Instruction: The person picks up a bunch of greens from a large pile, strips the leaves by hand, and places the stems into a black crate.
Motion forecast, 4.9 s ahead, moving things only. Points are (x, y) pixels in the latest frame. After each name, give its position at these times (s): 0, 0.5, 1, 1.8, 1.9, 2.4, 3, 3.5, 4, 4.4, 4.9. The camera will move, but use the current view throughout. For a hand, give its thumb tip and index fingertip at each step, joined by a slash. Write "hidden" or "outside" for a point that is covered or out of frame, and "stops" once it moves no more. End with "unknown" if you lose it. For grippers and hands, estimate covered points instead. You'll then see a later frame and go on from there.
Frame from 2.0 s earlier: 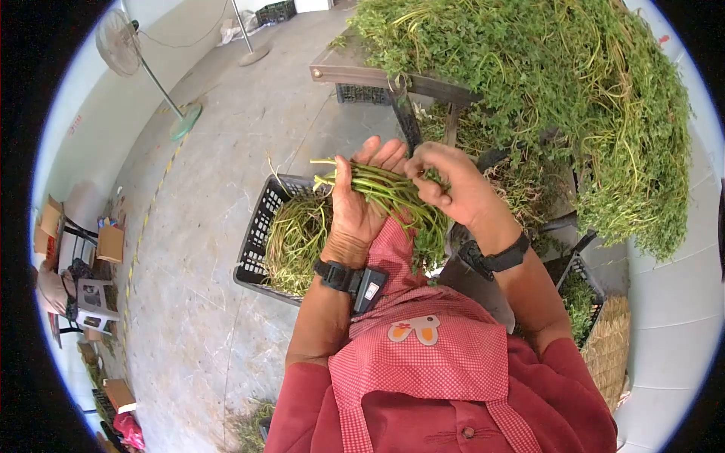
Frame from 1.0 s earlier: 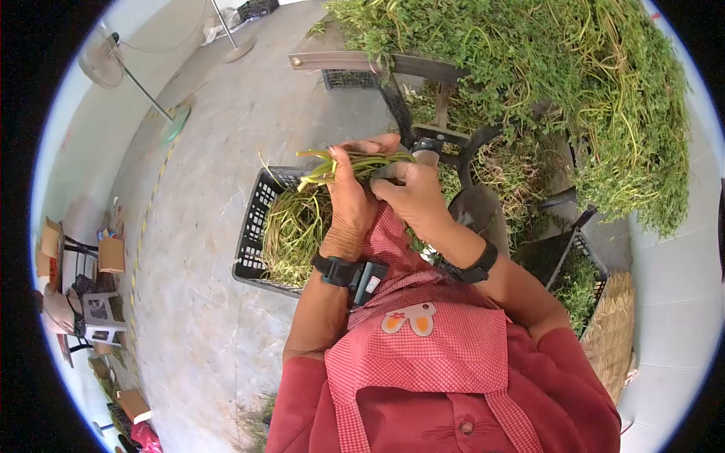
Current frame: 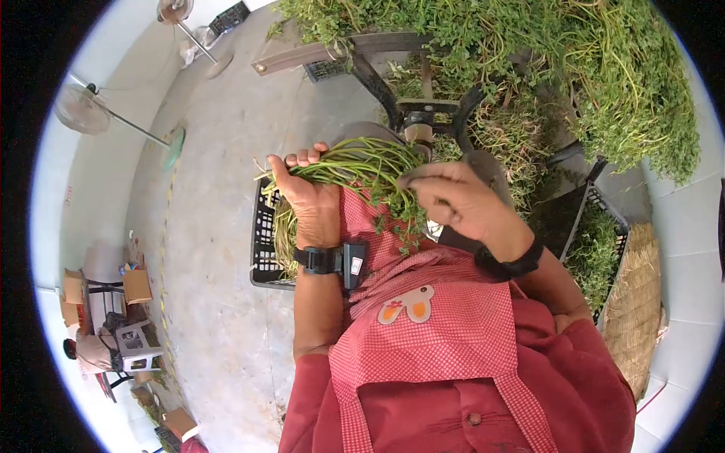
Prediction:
bunch of leafy green stems: (357, 168) (353, 162) (375, 165) (375, 171) (373, 170) (376, 169) (378, 170) (376, 179) (370, 176) stops
left hand: (267, 158)/(292, 164) (266, 152)/(297, 162) (283, 146)/(300, 174) (275, 161)/(289, 182) (272, 161)/(289, 182) (272, 159)/(291, 181) (273, 158)/(294, 181) (281, 151)/(299, 182) (277, 156)/(293, 181) stops
right hand: (418, 182)/(405, 185) (390, 172)/(391, 183) (413, 166)/(426, 172) (434, 199)/(422, 208) (430, 197)/(419, 207) (399, 190)/(400, 202) (425, 192)/(437, 209) (428, 209)/(446, 221) (485, 198)/(504, 220) (418, 225)/(415, 234) (459, 192)/(457, 183)

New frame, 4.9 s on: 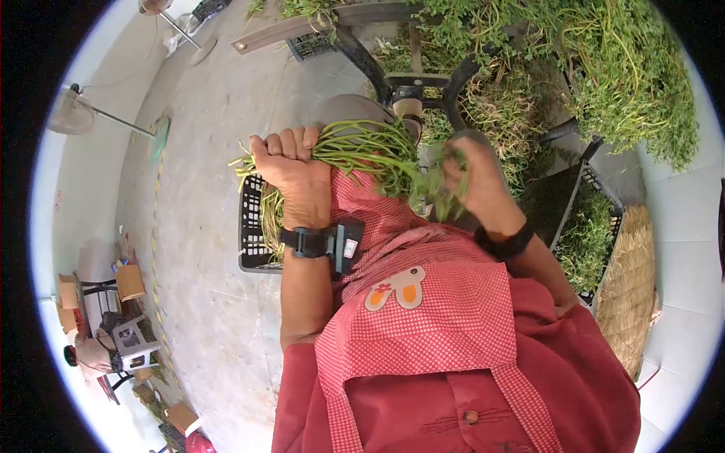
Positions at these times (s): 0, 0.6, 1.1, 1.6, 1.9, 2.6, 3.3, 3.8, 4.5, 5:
bunch of leafy green stems: (360, 147) (353, 148) (352, 147) (353, 148) (357, 147) (356, 150) (364, 151) (341, 149) (341, 156) (352, 155)
left hand: (252, 136)/(275, 154) (251, 139)/(275, 154) (251, 137)/(274, 153) (252, 138)/(275, 155) (254, 136)/(277, 154) (251, 137)/(274, 153) (251, 134)/(275, 161) (246, 146)/(256, 168) (255, 149)/(267, 169) (247, 145)/(268, 160)
right hand: (452, 167)/(450, 158) (403, 188)/(395, 187) (403, 185)/(390, 187) (394, 206)/(389, 203) (400, 172)/(400, 178) (410, 198)/(402, 211) (435, 195)/(439, 220) (508, 108)/(510, 124) (382, 152)/(386, 143) (405, 115)/(404, 126)

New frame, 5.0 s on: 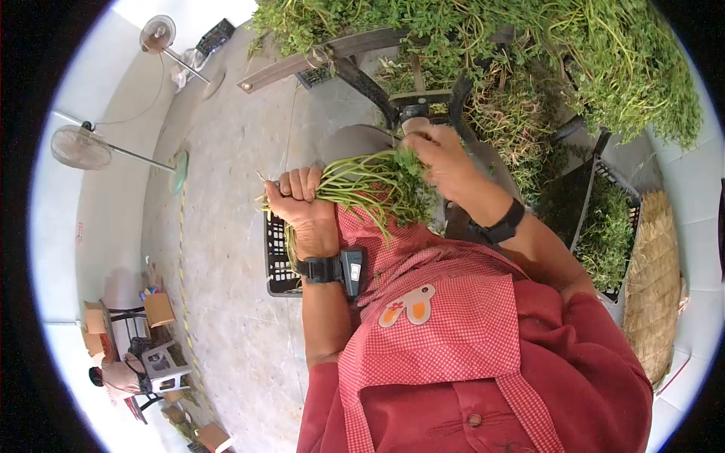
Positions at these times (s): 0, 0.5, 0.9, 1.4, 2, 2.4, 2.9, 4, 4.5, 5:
bunch of leafy green stems: (360, 183) (352, 184) (354, 184) (358, 186) (371, 188) (374, 185) (361, 190) (353, 191) (356, 192) (367, 201)
left hand: (263, 181)/(284, 194) (268, 181)/(284, 198) (266, 183)/(283, 195) (267, 183)/(284, 196) (261, 183)/(283, 195) (272, 170)/(284, 196) (264, 181)/(279, 199) (277, 193)/(286, 197) (269, 185)/(281, 190) (270, 181)/(284, 195)
right hand: (405, 141)/(406, 150) (386, 195)/(392, 177) (384, 183)/(390, 163) (403, 203)/(412, 195) (408, 225)/(415, 229) (416, 192)/(429, 198) (585, 176)/(586, 169) (420, 189)/(420, 177) (439, 173)/(439, 169) (459, 133)/(455, 148)

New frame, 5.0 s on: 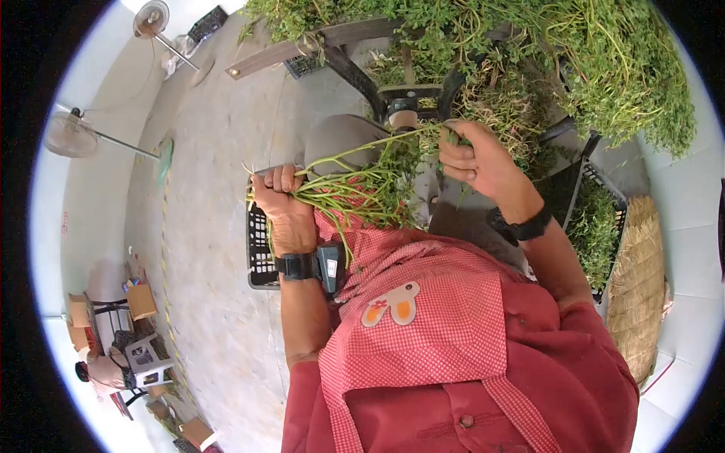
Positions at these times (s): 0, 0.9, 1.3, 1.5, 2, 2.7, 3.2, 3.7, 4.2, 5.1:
bunch of leafy green stems: (351, 193) (340, 194) (343, 192) (346, 189) (377, 220) (363, 192) (364, 190) (366, 204) (366, 199) (368, 197)
single leafy green sprig: hidden hidden hidden hidden (481, 33) (377, 87) (376, 136) hidden hidden hidden
left hand: (253, 170)/(267, 185) (256, 176)/(263, 192) (256, 177)/(263, 191) (257, 179)/(264, 193) (321, 127)/(352, 144) (338, 130)/(346, 124) (314, 134)/(326, 147) (332, 138)/(346, 134) (310, 141)/(340, 155) (309, 143)/(337, 161)
right hand: (450, 127)/(445, 142) (473, 138)/(467, 133) (406, 187)/(404, 176) (463, 127)/(459, 129) (534, 27)/(536, 53) (408, 92)/(405, 118) (466, 108)/(459, 64) (364, 162)/(373, 150) (392, 138)/(397, 126) (369, 161)/(373, 163)

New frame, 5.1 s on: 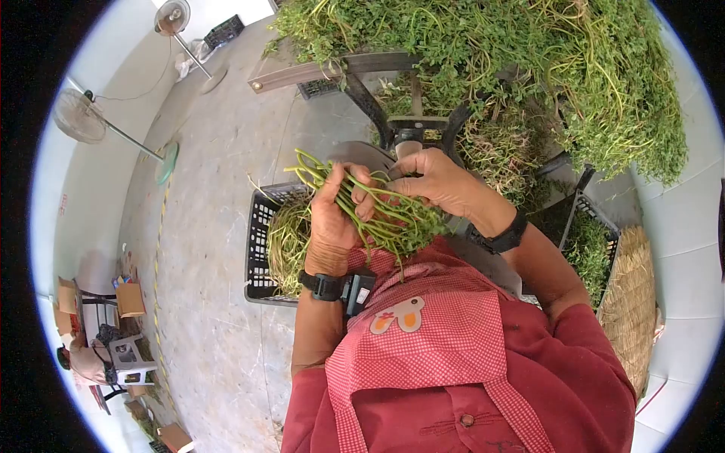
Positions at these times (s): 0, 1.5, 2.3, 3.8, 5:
left hand: (334, 163)/(358, 182) (324, 161)/(346, 170) (329, 160)/(351, 168) (325, 158)/(344, 170) (337, 156)/(356, 171)
right hand: (387, 184)/(389, 187) (400, 189)/(396, 186) (415, 176)/(417, 180) (407, 181)/(407, 174) (423, 187)/(416, 193)

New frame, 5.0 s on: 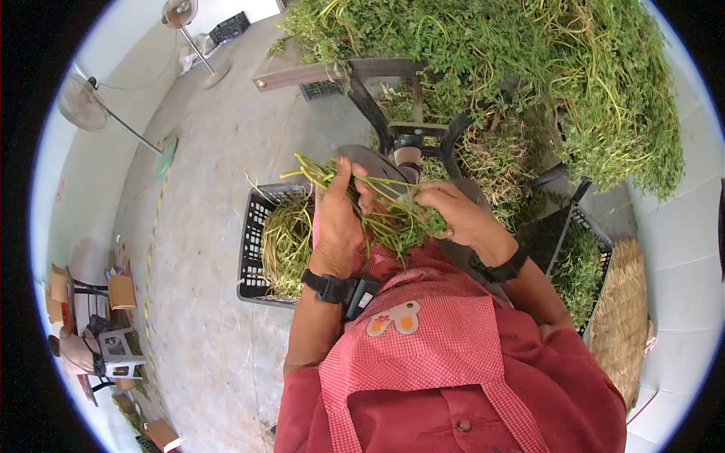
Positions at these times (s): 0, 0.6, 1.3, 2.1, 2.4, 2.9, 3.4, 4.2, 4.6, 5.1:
bunch of leafy green stems: (383, 215) (377, 209) (378, 213) (379, 210) (364, 214) (350, 213) (360, 229) (379, 193) (378, 218) (375, 219)
left hand: (339, 157)/(357, 173) (336, 150)/(352, 163) (367, 164)/(377, 164) (310, 154)/(326, 170) (265, 165)/(286, 189) (262, 180)/(278, 205) (267, 181)/(278, 211) (277, 165)/(295, 190) (270, 177)/(285, 208) (266, 181)/(287, 210)
right hand: (422, 193)/(414, 198) (424, 185)/(413, 191) (392, 193)/(390, 194) (559, 197)/(561, 197) (601, 245)/(605, 244) (506, 203)/(501, 201) (409, 180)/(401, 168) (344, 220)/(346, 200) (441, 170)/(434, 166) (457, 170)/(453, 158)

